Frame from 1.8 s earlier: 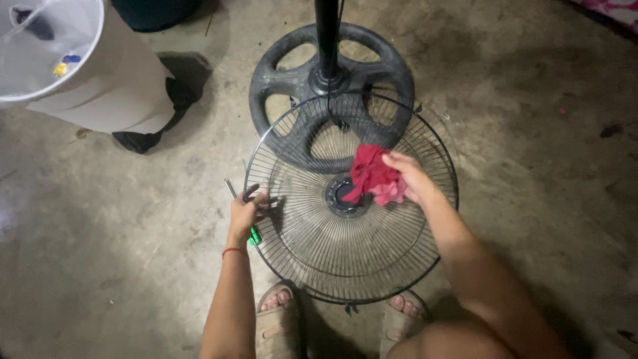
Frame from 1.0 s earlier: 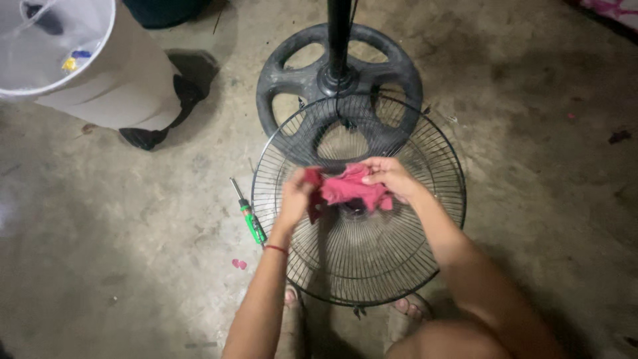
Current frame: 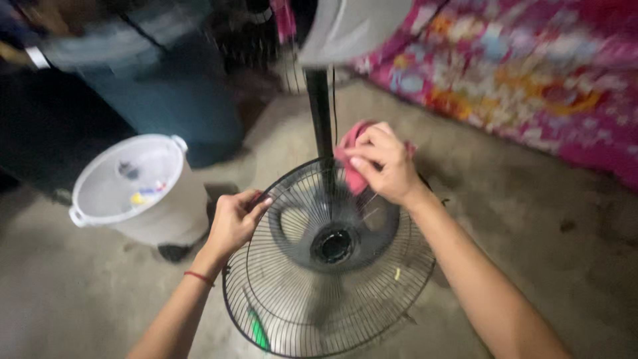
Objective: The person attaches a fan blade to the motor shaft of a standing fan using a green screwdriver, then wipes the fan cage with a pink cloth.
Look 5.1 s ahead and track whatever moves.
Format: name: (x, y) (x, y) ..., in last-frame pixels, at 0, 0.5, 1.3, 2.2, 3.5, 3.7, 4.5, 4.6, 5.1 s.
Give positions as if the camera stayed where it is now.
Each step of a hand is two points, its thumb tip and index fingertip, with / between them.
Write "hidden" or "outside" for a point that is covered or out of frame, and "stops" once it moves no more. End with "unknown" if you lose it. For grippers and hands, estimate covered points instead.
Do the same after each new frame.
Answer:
round black wire fan cage: (334, 245) (371, 229) (365, 225) (387, 223) (372, 214) (388, 221) (368, 218) (367, 220) (357, 227)
pink cloth: (357, 156) (373, 116) (344, 133) (357, 134) (399, 144) (412, 156) (374, 163) (359, 170) (386, 158)
dark red rag: (259, 199) (236, 168) (250, 194) (274, 197) (261, 189) (278, 193) (293, 192) (295, 193) (327, 180)
left hand: (270, 201)/(265, 202) (279, 173)/(261, 149) (326, 142)/(311, 148) (341, 140)/(332, 150) (278, 159)/(290, 161) (286, 177)/(295, 172) (342, 166)/(344, 163) (338, 170)/(338, 168) (338, 174)/(333, 163)
right hand: (358, 160)/(350, 149) (383, 114)/(397, 106) (355, 111)/(358, 106) (347, 108)/(363, 116) (405, 146)/(392, 135) (424, 158)/(407, 144) (375, 164)/(375, 148) (360, 167)/(365, 152) (401, 158)/(396, 146)

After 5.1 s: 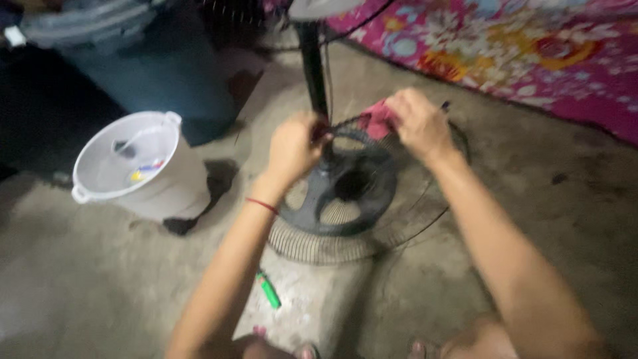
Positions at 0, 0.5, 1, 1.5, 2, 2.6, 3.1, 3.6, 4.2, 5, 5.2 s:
round black wire fan cage: (352, 185) (370, 179) (374, 181) (379, 190) (363, 189) (368, 175) (394, 158) (379, 163) (379, 163) (382, 150) (405, 152)
pink cloth: (379, 119) (394, 113) (382, 118) (372, 131) (350, 137) (537, 13) (378, 8) outside (341, 27) (277, 14) (313, 20)
dark red rag: (319, 133) (267, 255) (277, 246) (274, 232) (285, 254) (285, 254) (285, 254) hidden hidden hidden hidden
left hand: (332, 135)/(327, 125) (260, 240)/(260, 228) (273, 234)/(280, 227) (267, 216)/(272, 213) (273, 191)/(266, 168) (332, 98)/(323, 102) (321, 62)/(314, 73) (296, 57)/(292, 73) (298, 80)/(283, 56) (302, 62)/(289, 64) (296, 63)/(281, 74)
right hand: (394, 118)/(389, 106) (408, 113)/(402, 105) (396, 119)/(388, 105) (378, 130)/(375, 117) (358, 131)/(354, 121) outside outside outside outside outside outside

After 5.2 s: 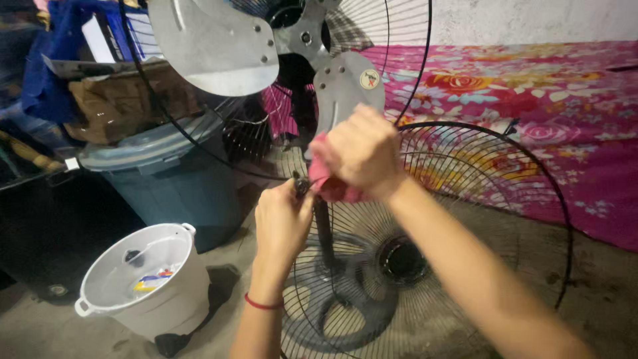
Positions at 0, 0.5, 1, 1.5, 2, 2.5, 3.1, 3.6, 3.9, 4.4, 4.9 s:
round black wire fan cage: (403, 259) (383, 269) (390, 262) (389, 253) (349, 227) (372, 239) (363, 239) (380, 261) (416, 249) (388, 243) (366, 232)
pink cloth: (329, 172) (443, 142) (425, 130) (344, 163) (441, 131) (320, 163) (441, 138) (329, 195) (316, 198) (362, 142) (407, 121)
left hand: (313, 192)/(301, 199) (302, 187)/(286, 201) (277, 217)/(245, 184) (322, 185)/(314, 181) (267, 180)/(259, 174) (298, 189)/(296, 173) (283, 201)/(266, 168) (321, 201)/(314, 200) (336, 204)/(323, 207) (315, 193)/(318, 175) (286, 190)/(290, 170)
right hand: (311, 145)/(336, 148) (461, 101)/(469, 118) (445, 83)/(451, 112) (329, 128)/(357, 143) (447, 89)/(450, 108) (309, 134)/(324, 142) (464, 102)/(449, 117) (304, 167)/(336, 171) (284, 175)/(321, 172) (354, 121)/(370, 133) (418, 89)/(411, 105)

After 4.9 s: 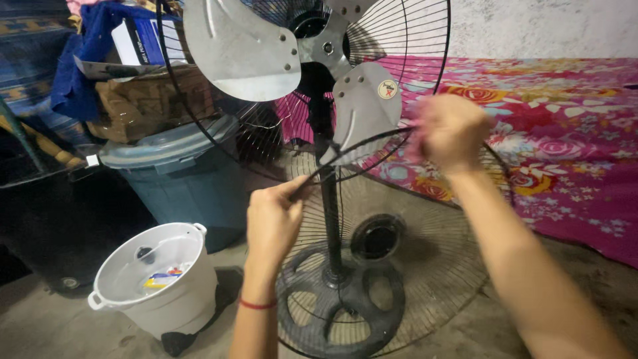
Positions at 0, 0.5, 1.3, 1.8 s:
round black wire fan cage: (377, 238) (377, 236) (365, 227) (396, 242)
pink cloth: (419, 133) (340, 150) (471, 158) (385, 160)
left hand: (301, 195)/(305, 176) (312, 194)/(312, 179) (289, 189)/(285, 175) (343, 214)/(327, 166)
right hand: (430, 102)/(423, 118) (335, 138)/(356, 149) (459, 157)/(476, 140) (399, 156)/(380, 147)

